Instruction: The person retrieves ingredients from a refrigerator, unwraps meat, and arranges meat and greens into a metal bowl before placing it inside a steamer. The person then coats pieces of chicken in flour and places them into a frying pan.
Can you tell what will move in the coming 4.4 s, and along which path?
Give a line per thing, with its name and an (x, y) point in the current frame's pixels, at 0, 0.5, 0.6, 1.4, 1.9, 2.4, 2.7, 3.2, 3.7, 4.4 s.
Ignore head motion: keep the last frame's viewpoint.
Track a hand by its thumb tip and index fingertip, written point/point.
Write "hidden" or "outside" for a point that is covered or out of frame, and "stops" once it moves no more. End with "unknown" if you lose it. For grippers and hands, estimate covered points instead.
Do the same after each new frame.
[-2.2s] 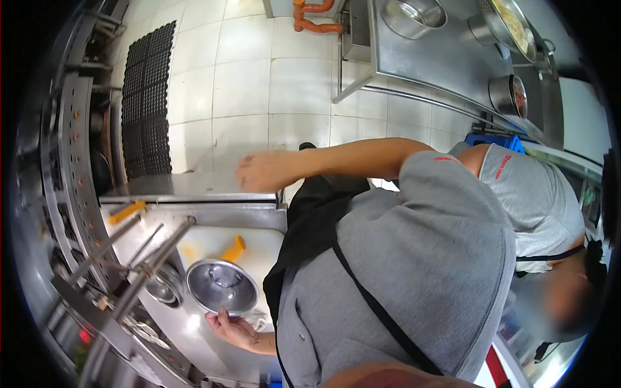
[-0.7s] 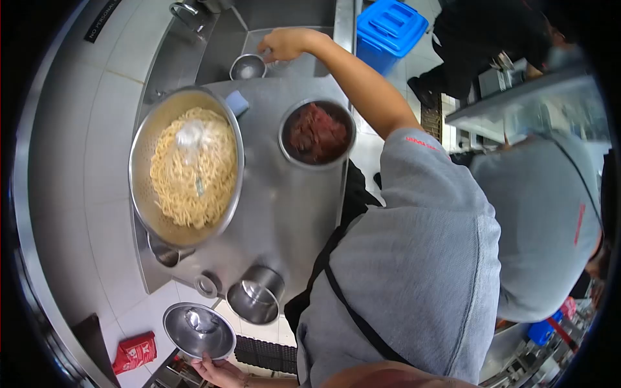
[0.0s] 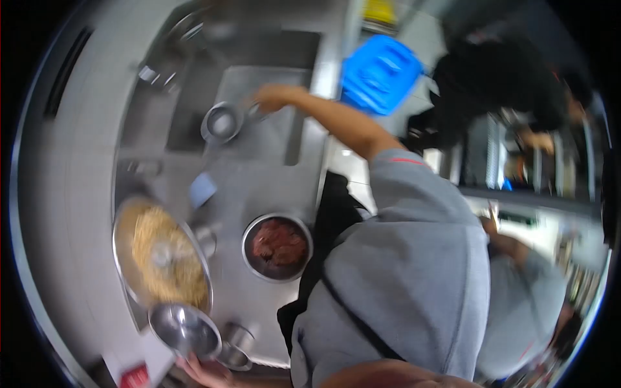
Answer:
shallow steel bowl: (184, 332) (174, 111) (170, 87) (163, 76) (173, 120) (170, 112) (211, 105) (246, 112) (275, 161) (294, 108)
left hand: (185, 352)/(177, 348) (172, 174)/(168, 177) (173, 145)/(172, 149) (186, 101)/(181, 96) (188, 106)/(183, 107) (171, 133)/(156, 135) (203, 260)/(190, 271) (314, 312)/(312, 313) (312, 249)/(304, 252) (314, 111)/(304, 113)
right hand: (260, 111)/(251, 104) (189, 80)/(178, 77) (198, 85)/(193, 84) (175, 81)/(176, 81) (173, 84)/(175, 85) (171, 96)/(170, 92) (217, 78)/(208, 77) (251, 84)/(247, 79) (256, 154)/(261, 155) (333, 64)/(331, 66)

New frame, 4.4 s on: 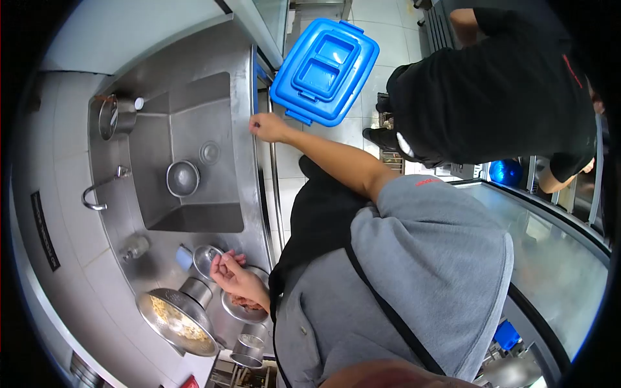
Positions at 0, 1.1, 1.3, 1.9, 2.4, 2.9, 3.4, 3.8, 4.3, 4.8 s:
blue lidded plastic bin: (324, 72) (321, 88) (320, 89) (313, 81) (322, 81) (315, 106) (301, 169) (306, 195) (282, 181) (282, 181)
left hand: (224, 256)/(218, 255) (241, 84)/(223, 84) (253, 89)/(232, 89) (260, 80)/(238, 77) (257, 81)/(237, 75) (259, 78)/(246, 73) (259, 77)/(246, 72) (260, 74)/(250, 67) (261, 77)/(244, 70) (261, 26)/(251, 29)
right hand: (252, 130)/(252, 129) (366, 69)/(364, 77) (369, 61)/(367, 69) (362, 40)/(365, 48) (341, 10)/(348, 7) (335, 31)/(344, 34) (321, 86)/(329, 88) (320, 117)/(329, 115) (329, 61)/(331, 62) (377, 17)/(378, 21)

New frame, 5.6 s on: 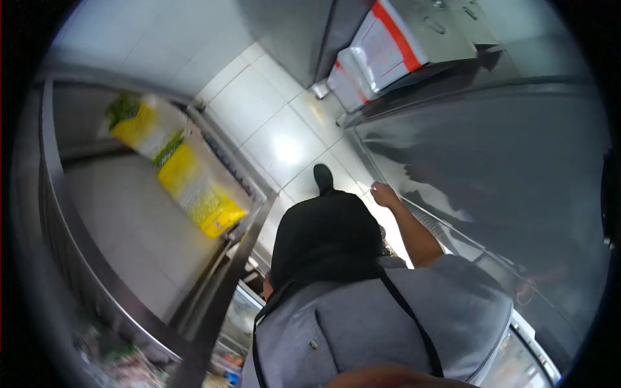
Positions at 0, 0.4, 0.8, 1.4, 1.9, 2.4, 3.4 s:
gray refrigerator door: (281, 34) (281, 34) (281, 34) outside outside (118, 12) hidden
left hand: (270, 271)/(272, 273) (250, 184)/(250, 189) outside unknown
right hand: (369, 191)/(370, 189) (331, 105)/(334, 98) (313, 36)/(325, 28) (333, 137)/(341, 137) (341, 123)/(347, 116) (294, 60)/(302, 54) (295, 58)/(302, 52)

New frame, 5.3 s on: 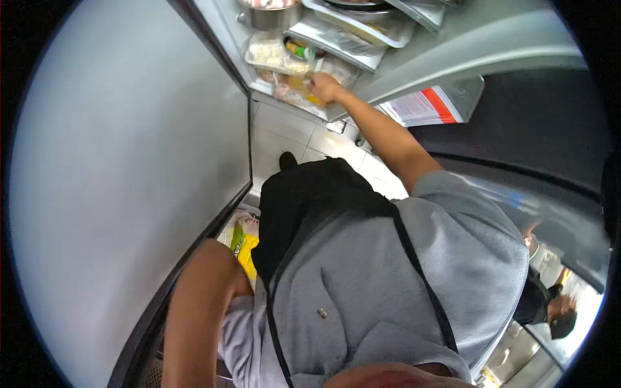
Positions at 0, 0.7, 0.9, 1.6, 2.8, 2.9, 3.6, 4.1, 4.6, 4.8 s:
gray refrigerator door: (121, 170) (132, 170) (142, 132) (132, 134) (123, 162) (123, 164) (132, 178) (119, 175) (106, 148) (54, 163)
small bag of yellow and green ingredients: (298, 50) (286, 44) (289, 45) (288, 46) (322, 86) (322, 93) (327, 105) (331, 126) (337, 125) (338, 124)
right hand: (310, 86)/(305, 79) (292, 54)/(294, 40) (295, 52)/(296, 45) (287, 64)/(288, 51) (325, 88)/(337, 80) (325, 96)/(335, 87) (336, 111)/(338, 90) (334, 121)/(334, 105) (339, 121)/(337, 108) (337, 117)/(338, 105)

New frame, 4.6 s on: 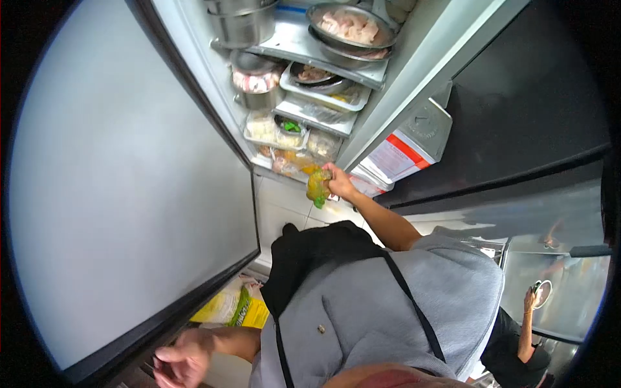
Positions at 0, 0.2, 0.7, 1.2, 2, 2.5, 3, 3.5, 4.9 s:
gray refrigerator door: (131, 189) (92, 169) stops
small bag of yellow and green ingredients: (318, 186) (319, 185) (261, 185) (263, 193) (233, 190) (223, 71) (239, 75) (241, 74) (243, 72)
straight-sided steel pot: hidden outside outside outside outside outside (200, 9) outside outside
plastic-wrapped meat: hidden hidden hidden hidden hidden hidden hidden (223, 34) outside
left hand: (153, 354)/(160, 377) (193, 287)/(183, 297) (282, 200)/(267, 180) (272, 203)/(262, 189) (238, 193)/(228, 188) (221, 75)/(210, 62) (245, 67)/(230, 61) (246, 72)/(235, 58) (237, 75)/(234, 58)
right hand: (323, 184)/(320, 172) (321, 180)/(321, 170) (276, 190)/(267, 171) (264, 209)/(260, 186) (258, 74)/(259, 62) (243, 18)/(234, 3) (201, 28)/(211, 22) outside outside

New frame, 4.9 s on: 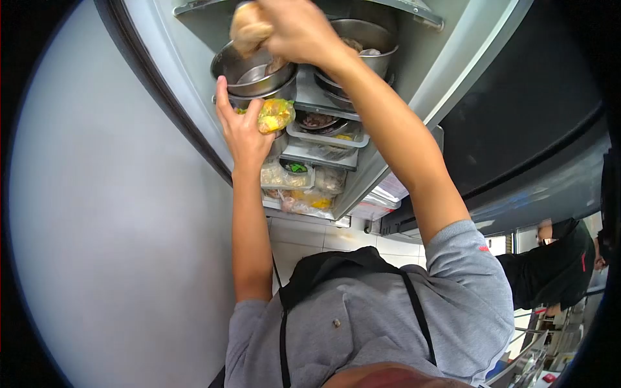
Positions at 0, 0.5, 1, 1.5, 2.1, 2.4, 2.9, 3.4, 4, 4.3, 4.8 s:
gray refrigerator door: (116, 228) (116, 228) (116, 228) (116, 228) (116, 228) (116, 228) (212, 300) (147, 262) (369, 216) (513, 170) (513, 170)
small bag of yellow and green ingredients: (274, 114) (273, 110) (274, 114) (276, 117) (271, 176) (330, 295) (427, 353) (472, 330) (502, 293) (504, 297) (491, 280)
straight-sided steel pot: (363, 47) (363, 47) (347, 10) (269, 22) (267, 29) hidden hidden hidden hidden hidden hidden
plastic-wrapped meat: (252, 31) (305, 71) (357, 40) (269, 13) (305, 110) (327, 263) (419, 352) (464, 339) (496, 302) (497, 302) (485, 287)
left hand: (266, 118)/(264, 101) (260, 122)/(261, 99) (269, 121)/(263, 101) (269, 117)/(265, 101) (292, 176)/(281, 160) (338, 291)/(326, 280) (436, 340)/(419, 344) (471, 324)/(465, 330) (500, 296)/(496, 301) (501, 298)/(496, 303) (488, 284)/(484, 286)
right hand: (258, 34)/(253, 1) (325, 78)/(318, 44) (371, 46)/(375, 20) (286, 11)/outside (313, 125)/(310, 97) (331, 262)/(305, 253) (297, 379)/(290, 378) (250, 329)/(238, 330) (432, 336)/(425, 330) (430, 341)/(423, 338) (430, 343)/(423, 343)

